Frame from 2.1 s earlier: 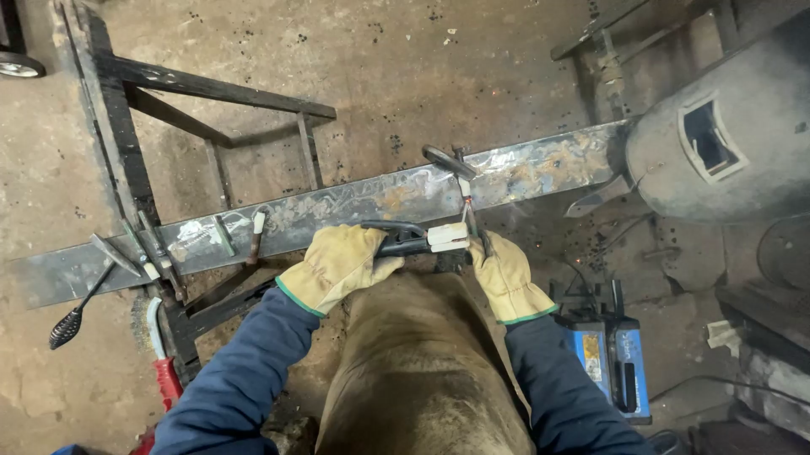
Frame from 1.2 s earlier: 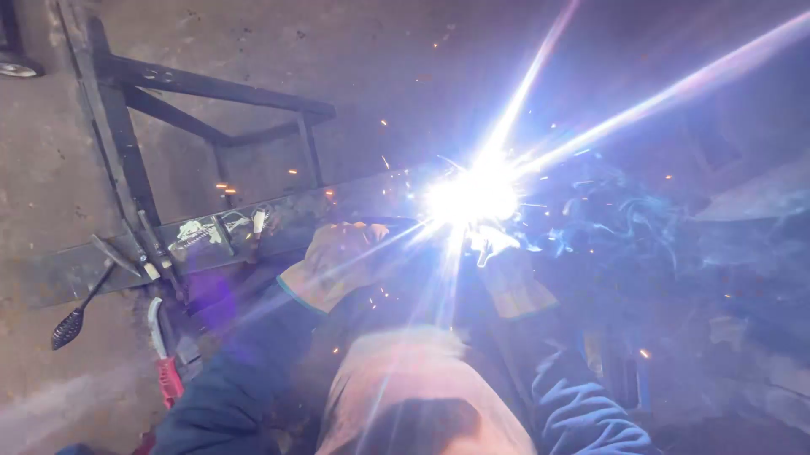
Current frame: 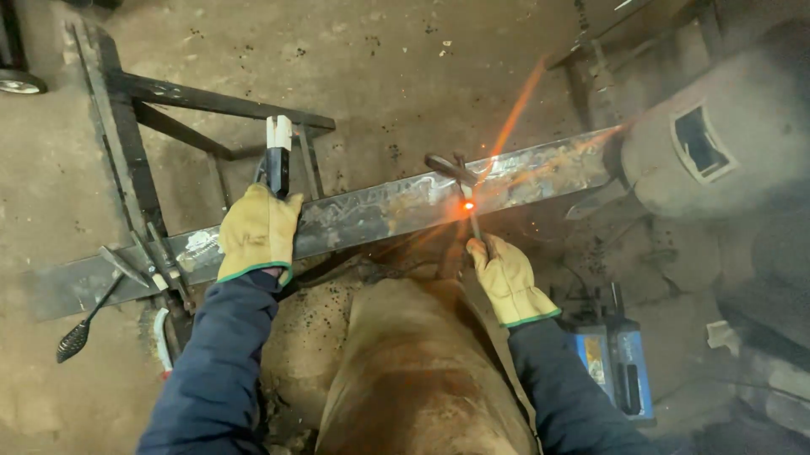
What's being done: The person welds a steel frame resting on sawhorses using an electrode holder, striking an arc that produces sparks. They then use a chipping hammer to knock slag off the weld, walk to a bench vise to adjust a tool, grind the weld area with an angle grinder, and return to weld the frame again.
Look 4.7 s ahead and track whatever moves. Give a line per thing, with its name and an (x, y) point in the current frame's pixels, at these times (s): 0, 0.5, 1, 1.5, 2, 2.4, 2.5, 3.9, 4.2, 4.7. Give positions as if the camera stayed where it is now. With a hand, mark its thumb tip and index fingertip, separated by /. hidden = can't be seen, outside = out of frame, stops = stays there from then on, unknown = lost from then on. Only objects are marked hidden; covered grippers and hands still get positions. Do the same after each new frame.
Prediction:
black electrode holder with white jaws: (277, 158) (277, 169) (311, 188) stops
left hand: (300, 196)/(269, 205) (298, 198)/(265, 210) (399, 172)/(379, 145) (439, 160)/(441, 152) (441, 156)/(446, 148) (436, 164)/(442, 155) (435, 163)/(443, 153) (428, 173)/(433, 160) stops
right hand: (472, 245)/(478, 244) (473, 276)/(488, 258) (499, 189)/(476, 181) (496, 185)/(473, 181) (490, 201)/(466, 200) (489, 196)/(464, 199) (491, 199)/(466, 204) (459, 250)/(460, 246) (463, 249)/(463, 246) (467, 246)/(463, 246)

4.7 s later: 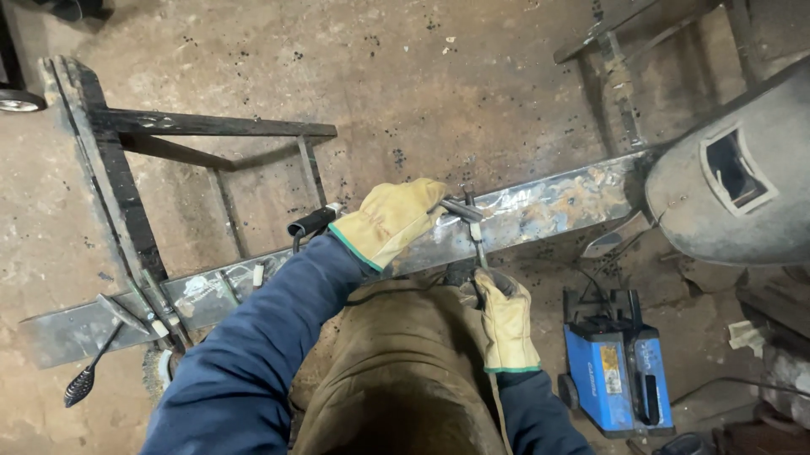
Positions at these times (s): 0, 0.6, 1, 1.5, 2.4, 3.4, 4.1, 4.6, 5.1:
short steel rod with white band: (477, 238) (479, 237) (479, 234) (479, 234) (521, 230) (487, 285) (479, 285) (453, 279) (476, 268)
left hand: (439, 213)/(439, 202) (440, 211)/(441, 201) (436, 212)/(443, 195) (437, 201)/(444, 194) (437, 203)/(445, 188) (471, 287)/(433, 262) (460, 290)/(423, 267) (442, 304)/(416, 299) (464, 290)/(454, 309)
right hand: (480, 274)/(476, 272) (481, 275)/(478, 272) (477, 287)/(503, 261) (492, 240)/(497, 234) (522, 279)/(513, 284) (532, 304)/(524, 306) (534, 307)/(527, 287) (533, 274)/(508, 288) (487, 312)/(497, 312)

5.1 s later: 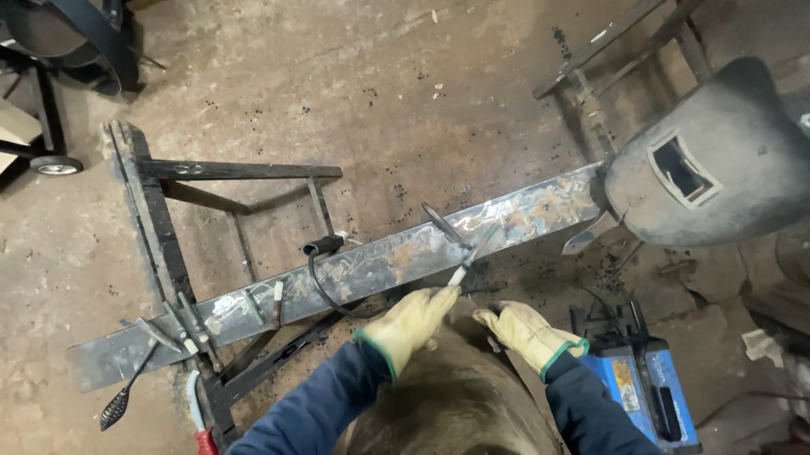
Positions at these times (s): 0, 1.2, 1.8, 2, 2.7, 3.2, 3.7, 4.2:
short steel rod with white band: (462, 269) (482, 292) (478, 297) (477, 297) (468, 297) (462, 312) (411, 357) outside
left hand: (454, 291)/(449, 312) (494, 357)/(483, 355) (488, 362)/(481, 358) (486, 365)/(478, 363) (476, 363)/(467, 360) (465, 378)/(463, 376) (439, 415)/(433, 401) outside
right hand: (483, 320)/(494, 322) (515, 222)/(493, 230) (513, 219)/(490, 235) (512, 223)/(492, 235) (534, 272)/(480, 242) (493, 252)/(483, 247) (410, 295)/(396, 293) (280, 448)/(276, 439)

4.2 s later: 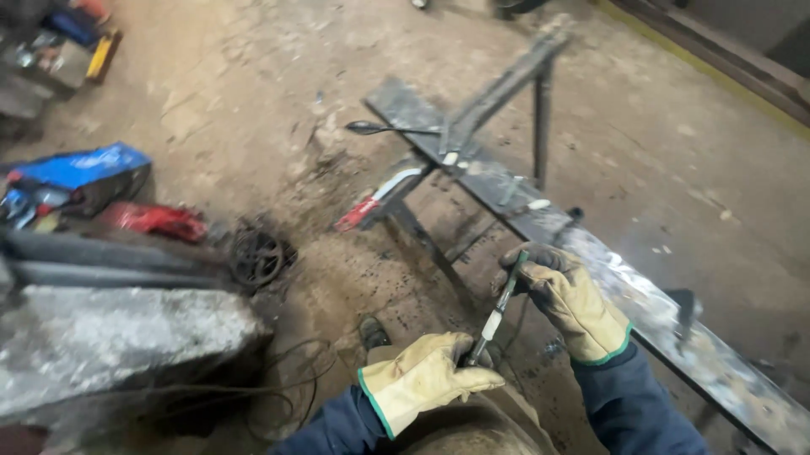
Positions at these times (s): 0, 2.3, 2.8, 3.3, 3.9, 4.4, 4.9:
short steel rod with white band: (495, 317) outside outside outside outside outside outside
left hand: (494, 384)/(474, 374) outside outside outside outside outside outside

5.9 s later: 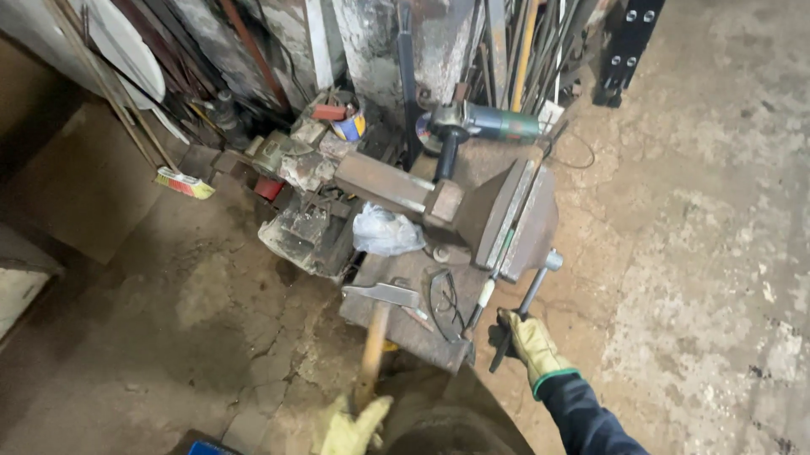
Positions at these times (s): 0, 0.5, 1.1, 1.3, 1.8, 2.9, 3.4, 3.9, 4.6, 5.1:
short steel rod with white band: (489, 287) (489, 287) (489, 287) (489, 287) (489, 287) (485, 291) (520, 327) (522, 326) (511, 331) (488, 352)
hammer with wooden handle: (375, 341) (378, 354) (399, 363) (392, 362) (356, 311) (362, 323) stops
steel vise handle: (525, 307) (521, 313) (521, 314) (522, 314) (522, 314) (620, 281) hidden hidden hidden hidden
left hand: (382, 402)/(369, 406) (394, 418)/(382, 410) (408, 434)/(392, 416) (402, 427)/(391, 425) (372, 348)/(366, 363) (488, 340)/(480, 347) (511, 390)/(515, 397) (544, 426)/(534, 423) (522, 447)/(512, 440) (483, 431)/(475, 426)
right hand: (509, 312)/(499, 319) (501, 312)/(497, 320) (502, 314)/(497, 320) (501, 312)/(497, 319) (501, 315)/(497, 321) (631, 248)/(597, 256) (551, 264)/(523, 275) (526, 270)/(509, 284) (528, 266)/(514, 275) (509, 291)/(504, 288)

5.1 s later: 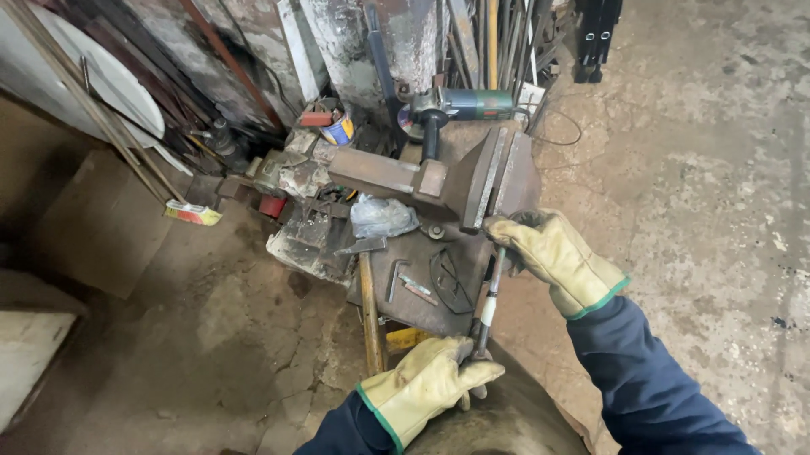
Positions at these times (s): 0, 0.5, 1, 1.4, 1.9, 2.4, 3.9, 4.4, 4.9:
short steel rod with white band: (490, 302) (474, 337) (442, 321) (406, 350) outside outside outside outside hidden
left hand: (493, 371)/(486, 373) (473, 404)/(475, 404) (436, 404)/(443, 398) outside/(430, 446) outside outside unknown
right hand: (497, 236)/(494, 237) (465, 275)/(478, 273) (528, 278)/(515, 301) (477, 295)/(477, 312) (402, 442)/(397, 437) outside outside outside unknown

